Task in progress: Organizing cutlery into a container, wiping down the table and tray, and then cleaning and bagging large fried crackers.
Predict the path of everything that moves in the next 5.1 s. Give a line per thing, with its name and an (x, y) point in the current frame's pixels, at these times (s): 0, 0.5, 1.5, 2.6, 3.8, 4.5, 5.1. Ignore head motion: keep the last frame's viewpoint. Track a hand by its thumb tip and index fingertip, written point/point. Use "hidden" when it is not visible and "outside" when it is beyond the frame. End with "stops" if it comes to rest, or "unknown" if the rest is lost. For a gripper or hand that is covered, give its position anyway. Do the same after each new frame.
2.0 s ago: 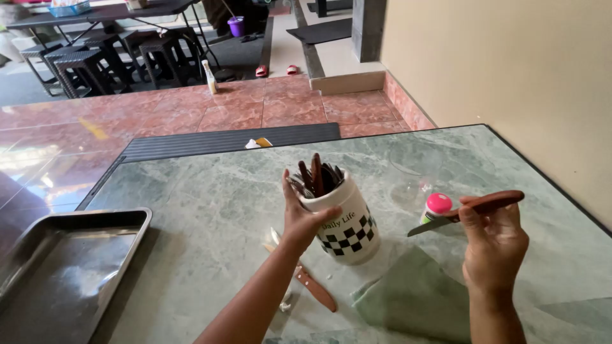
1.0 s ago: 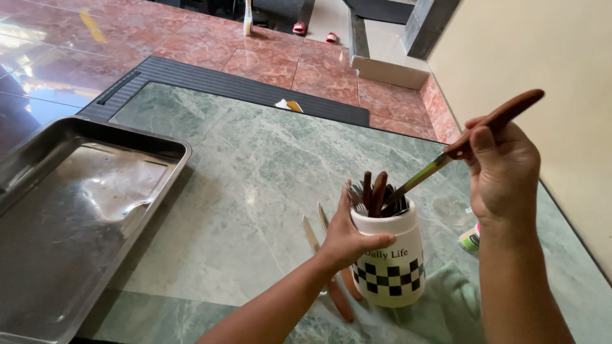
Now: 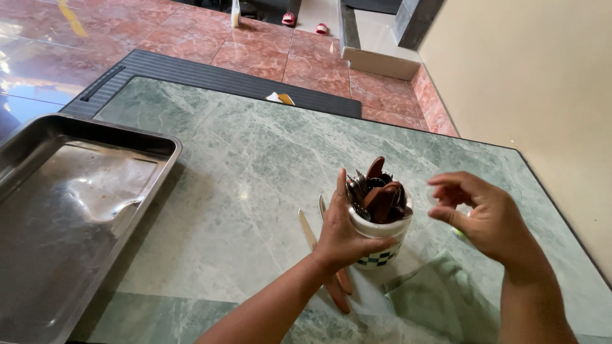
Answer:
white checkered cutlery holder: (379, 234) (381, 237) (388, 237) (389, 223) (348, 204) (363, 220) (359, 219)
wooden-handled knife: (341, 273) (341, 273) (341, 273) (341, 273) (402, 258) (498, 200) (364, 181)
metal spoon: hidden (405, 218) (492, 158) (399, 174) hidden hidden hidden
left hand: (393, 242)/(339, 169) (391, 248)/(346, 170) (397, 248)/(349, 169) (400, 238)/(345, 164) (361, 206)/(298, 143) (374, 225)/(322, 153) (373, 225)/(321, 153)
right hand: (430, 214)/(431, 185) (419, 222)/(416, 215) (575, 146)/(574, 147) (406, 171)/(403, 165) (395, 244)/(402, 261) (533, 205)/(517, 184) (401, 178)/(398, 169)

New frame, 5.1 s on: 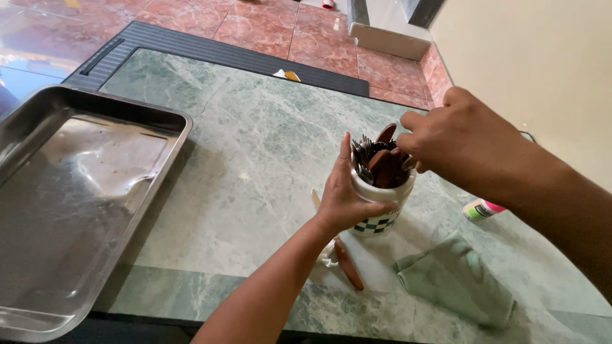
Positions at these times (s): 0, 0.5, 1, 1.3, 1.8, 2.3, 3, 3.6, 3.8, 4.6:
white checkered cutlery holder: (379, 202) (376, 200) (359, 185) (340, 178) (359, 191) (370, 200) (371, 201) (373, 203) (374, 204) (377, 200)
wooden-handled knife: (405, 159) (387, 175) (380, 161) (380, 161) (380, 161) (380, 161) hidden hidden hidden hidden
wooden-handled knife: (340, 252) (340, 252) (340, 252) (340, 249) (498, 218) (489, 155) (441, 142) (399, 175) (402, 173) (407, 172)
left hand: (392, 208)/(341, 134) (390, 206)/(337, 135) (377, 187)/(311, 122) (360, 174)/(287, 117) (374, 190)/(316, 120) (384, 206)/(335, 128) (385, 211)/(340, 133) (388, 212)/(340, 134) (388, 212)/(340, 136) (388, 211)/(346, 135)
right hand: (427, 159)/(425, 151) (414, 157)/(389, 155) (414, 216)/(417, 212) (351, 282)/(367, 270) (533, 234)/(533, 230) (555, 147)/(562, 144) (457, 128)/(463, 118) (418, 153)/(420, 150) (403, 172)/(409, 161) (464, 169)/(509, 139)

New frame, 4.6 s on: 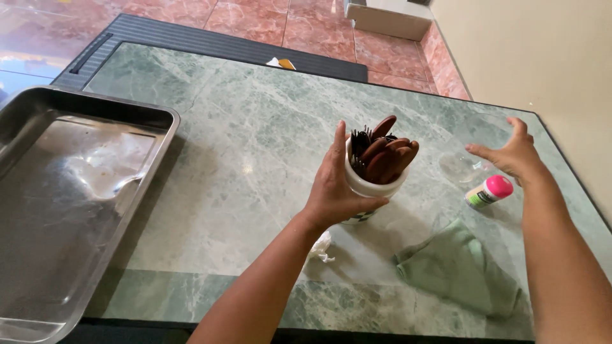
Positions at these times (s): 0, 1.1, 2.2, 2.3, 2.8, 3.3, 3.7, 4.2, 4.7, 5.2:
white checkered cutlery holder: (370, 193) (354, 230) (354, 230) (346, 205) (342, 206) (353, 197) (359, 195) (361, 190) (364, 187) (402, 179)
clear plastic dome lid: (481, 153) (498, 203) (522, 150) (479, 139) (402, 132) (395, 122) (393, 126) (391, 133) (381, 124) (407, 111)
left hand: (384, 202)/(337, 123) (406, 306)/(342, 164) (397, 211)/(335, 134) (389, 203)/(330, 138) (354, 177)/(340, 145) (373, 195)/(337, 143) (372, 193)/(337, 144) (372, 199)/(338, 144) (378, 206)/(329, 137) (425, 196)/(385, 136)
right hand: (467, 152)/(515, 118) (505, 267)/(561, 141) (560, 203)/(594, 127) (504, 176)/(571, 83) (406, 176)/(426, 67) (396, 150)/(403, 60) (393, 145)/(398, 60) (386, 158)/(381, 76) (453, 143)/(496, 47) (521, 234)/(541, 210)

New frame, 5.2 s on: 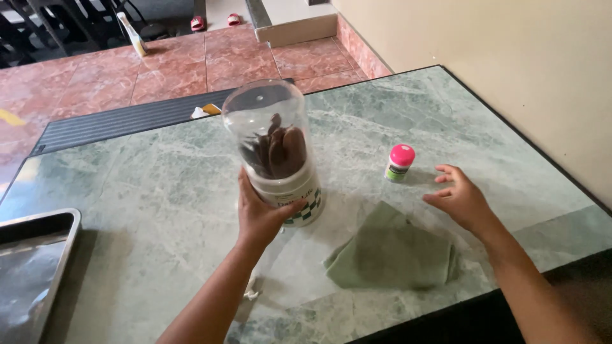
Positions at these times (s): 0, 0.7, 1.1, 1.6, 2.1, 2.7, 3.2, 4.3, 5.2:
white checkered cutlery holder: (290, 192) (376, 139) (392, 140) (372, 136) (372, 136) (372, 136) hidden hidden hidden
clear plastic dome lid: (268, 129) (383, 73) (405, 77) (384, 87) (384, 87) hidden hidden hidden hidden
toothpick jar with pink cap: (400, 162) (410, 181) (403, 177) (403, 177) (403, 177) (403, 177) hidden hidden hidden
green cloth: (390, 252) (390, 252) (390, 252) (366, 246) (307, 207) (313, 202) (160, 298) (325, 116) (106, 234)
crumpled white tissue: (251, 290) (251, 290) (251, 290) (251, 290) hidden hidden outside hidden hidden
stainless steel tray: (29, 277) (29, 277) (29, 277) (29, 277) (29, 277) (29, 277) (29, 277) outside outside
left hand: (304, 203)/(248, 162) (393, 142)/(348, 101) (406, 146)/(364, 103) (263, 184)/(252, 160) (213, 303)/(222, 287) (201, 301)/(194, 277) outside outside outside
right hand: (424, 198)/(437, 167) (400, 192)/(413, 172) (430, 216)/(448, 186) (367, 283)/(345, 246) (291, 222)/(292, 201) (294, 198)/(296, 185) (164, 299)/(149, 280) (310, 115)/(315, 106) (102, 237)/(88, 240)

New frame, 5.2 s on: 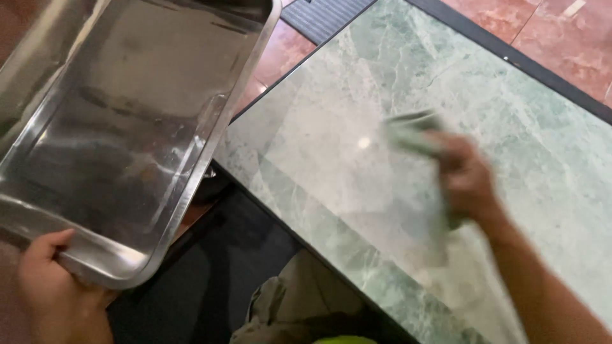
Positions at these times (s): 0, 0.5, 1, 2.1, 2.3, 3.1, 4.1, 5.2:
green cloth: (421, 143) (348, 206) (554, 340) (243, 205) (354, 224) (380, 265) (382, 281) (206, 323)
stainless steel tray: (124, 119) (156, 150) (159, 143) (111, 140) (106, 156) (202, 256) (192, 308) (159, 312)
left hand: (75, 237)/(85, 233) (92, 252)/(96, 242) (89, 253)/(90, 244) (61, 258)/(66, 252) (55, 268)/(62, 264) outside outside (168, 299)/(170, 303)
right hand: (445, 157)/(431, 146) (342, 207)/(333, 189) (531, 341)/(527, 309) (272, 212)/(250, 194) (372, 220)/(360, 198) (387, 234)/(374, 216) (405, 245)/(394, 236) (241, 312)/(232, 291)

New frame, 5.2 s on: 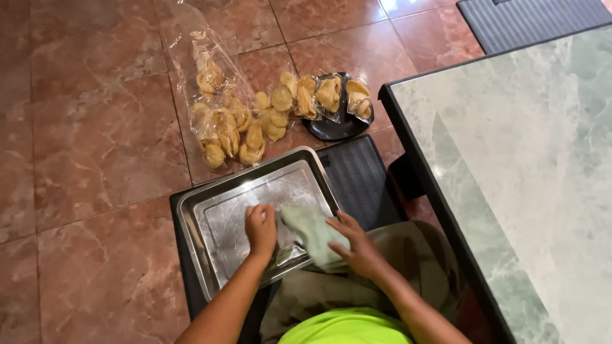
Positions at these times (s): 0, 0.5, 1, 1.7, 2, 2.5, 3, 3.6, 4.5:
green cloth: (314, 234) (319, 213) stops
small packet of fried crackers: (306, 97) (306, 97) (309, 93) (510, 152) (521, 154) stops
large clear bag of fried crackers: (218, 113) (218, 113) (218, 113) (218, 113) (218, 113) (218, 113) (220, 111) (177, 161) (242, 227)
left hand: (270, 205)/(269, 210) (307, 97)/(300, 111) (297, 105)/(296, 110) (453, 150)/(449, 156) (457, 156)/(441, 150) (222, 120)/(163, 121) (196, 129)/(192, 124) (181, 179)/(176, 176) (297, 137)/(264, 104)
right hand: (332, 243)/(330, 222) (411, 245)/(408, 235) (404, 251)/(404, 243) (501, 305)/(492, 287) (518, 312)/(512, 293) (508, 304)/(495, 298) (457, 276)/(450, 264) (447, 251)/(444, 242) (439, 264)/(437, 256)

